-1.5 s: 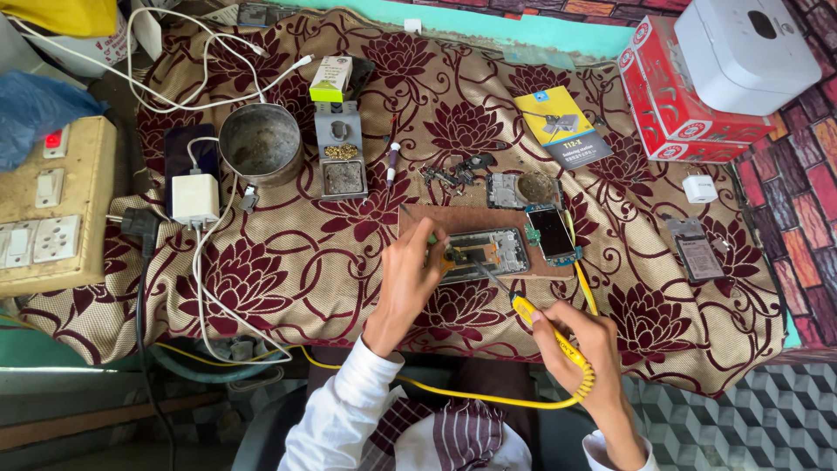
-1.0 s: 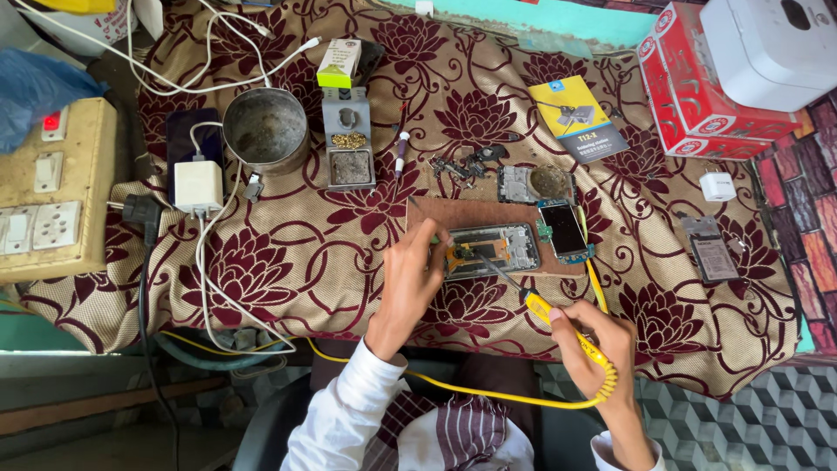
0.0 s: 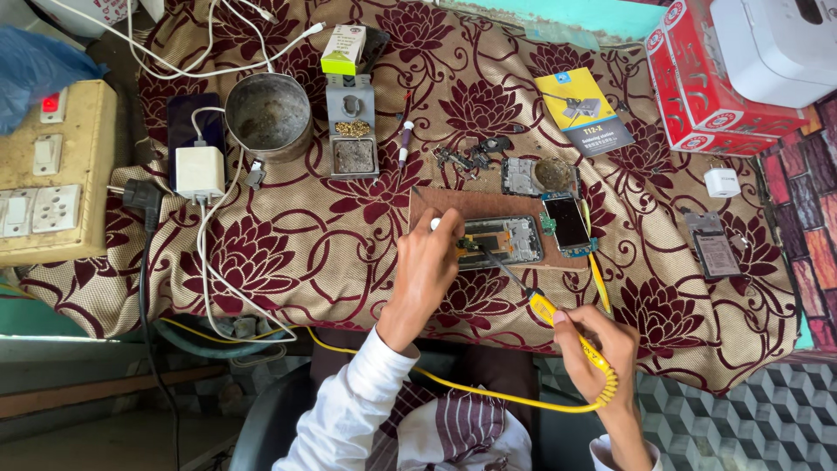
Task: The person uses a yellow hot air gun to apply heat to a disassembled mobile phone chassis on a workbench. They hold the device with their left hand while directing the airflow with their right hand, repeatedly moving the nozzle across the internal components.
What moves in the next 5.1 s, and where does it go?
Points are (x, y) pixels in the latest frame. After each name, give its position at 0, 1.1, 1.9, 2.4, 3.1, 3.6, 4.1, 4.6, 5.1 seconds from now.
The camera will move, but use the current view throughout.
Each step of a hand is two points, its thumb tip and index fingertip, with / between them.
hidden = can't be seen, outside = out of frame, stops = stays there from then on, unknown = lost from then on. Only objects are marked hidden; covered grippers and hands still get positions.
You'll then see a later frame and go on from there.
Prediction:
green screwdriver with white cap: (442, 229) (433, 228) hidden hidden hidden (423, 235) (434, 207) stops
left hand: (442, 239)/(453, 227) (449, 227)/(425, 214) (435, 340)/(417, 326) (424, 408)/(407, 387) (430, 377)/(421, 358) (430, 209)/(432, 217) (423, 184)/(428, 201) (428, 188)/(438, 210) (435, 192)/(438, 219)

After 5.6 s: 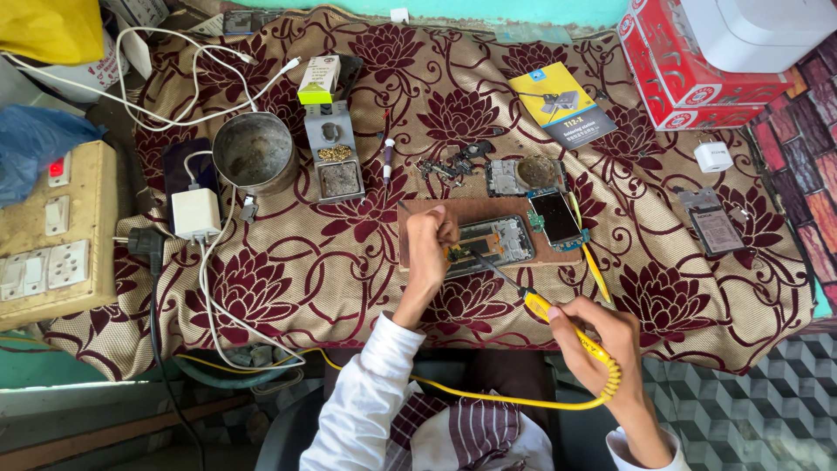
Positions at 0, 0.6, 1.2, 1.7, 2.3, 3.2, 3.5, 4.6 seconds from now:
yellow soldering iron: (545, 311) (545, 305) (544, 304) (539, 287) (520, 251) (527, 284) (520, 292) (524, 317)
right hand: (556, 313)/(562, 321) (554, 308)/(561, 317) (554, 307)/(560, 317) (545, 289)/(555, 298) (528, 249)/(550, 258) (535, 284)/(546, 292) (521, 295)/(534, 301) (526, 323)/(533, 327)

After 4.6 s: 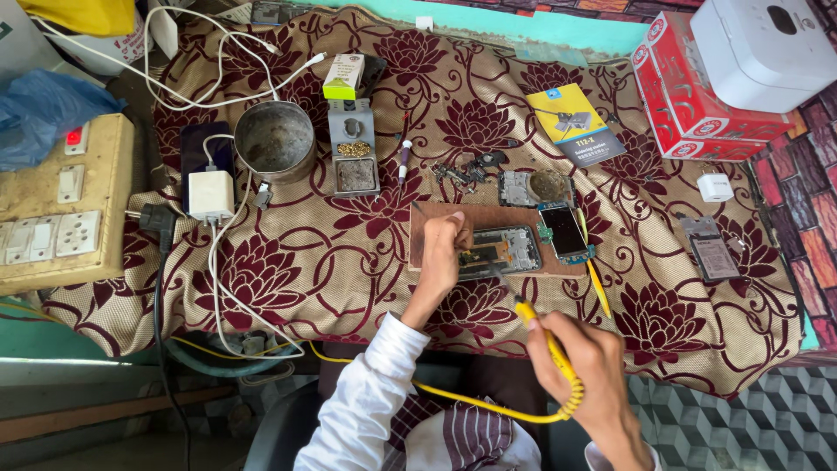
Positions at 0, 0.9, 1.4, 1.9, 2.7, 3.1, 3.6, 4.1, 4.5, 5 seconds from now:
right hand: (536, 327)/(542, 332) (543, 312)/(547, 318) (543, 311)/(547, 318) (542, 309)/(550, 317) (541, 307)/(548, 315) (541, 307)/(547, 317) (542, 310)/(548, 320) stops

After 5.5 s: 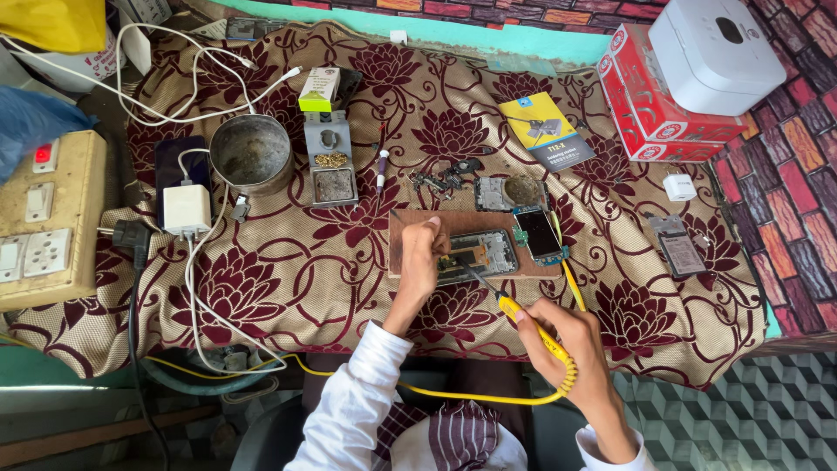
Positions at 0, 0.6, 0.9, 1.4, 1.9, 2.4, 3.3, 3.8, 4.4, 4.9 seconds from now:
yellow soldering iron: (518, 314) (523, 314) (524, 314) (525, 316) (523, 315) (523, 315) (524, 314) (524, 313) (525, 314) (535, 309)
right hand: (521, 316)/(531, 326) (530, 317)/(535, 323) (529, 315)/(536, 321) (531, 316)/(538, 324) (528, 317)/(536, 323) (528, 316)/(535, 323) (528, 316)/(536, 322) (529, 316)/(536, 320) (529, 315)/(537, 321) (542, 309)/(549, 317)

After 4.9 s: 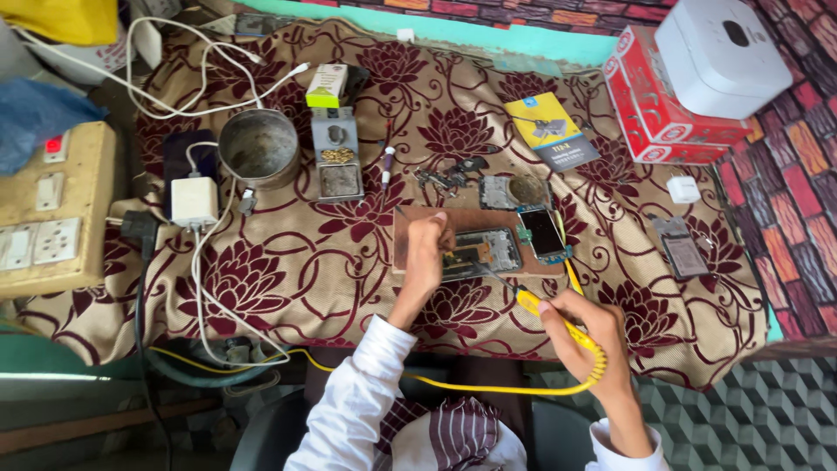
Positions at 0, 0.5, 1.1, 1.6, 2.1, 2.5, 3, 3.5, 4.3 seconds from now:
yellow soldering iron: (538, 306) (533, 308) (529, 291) (530, 300) stops
right hand: (545, 306)/(552, 314) (539, 308)/(547, 319) (536, 291)/(543, 299) (535, 300)/(541, 307) (537, 308)/(545, 314) stops

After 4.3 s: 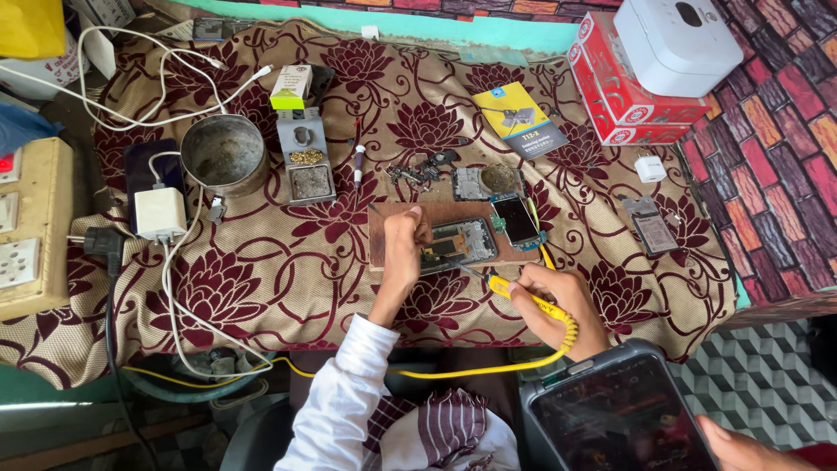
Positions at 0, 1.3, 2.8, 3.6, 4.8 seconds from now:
yellow soldering iron: (509, 289) (511, 289) (499, 258) (492, 241) (519, 304)
left hand: (413, 210)/(409, 235) (413, 209)/(409, 235) (414, 208)/(415, 237) (415, 209)/(412, 237) (391, 210)/(397, 236)
right hand: (513, 290)/(525, 298) (515, 289)/(529, 298) (504, 253)/(525, 262) (495, 234)/(514, 244) (529, 306)/(533, 308)

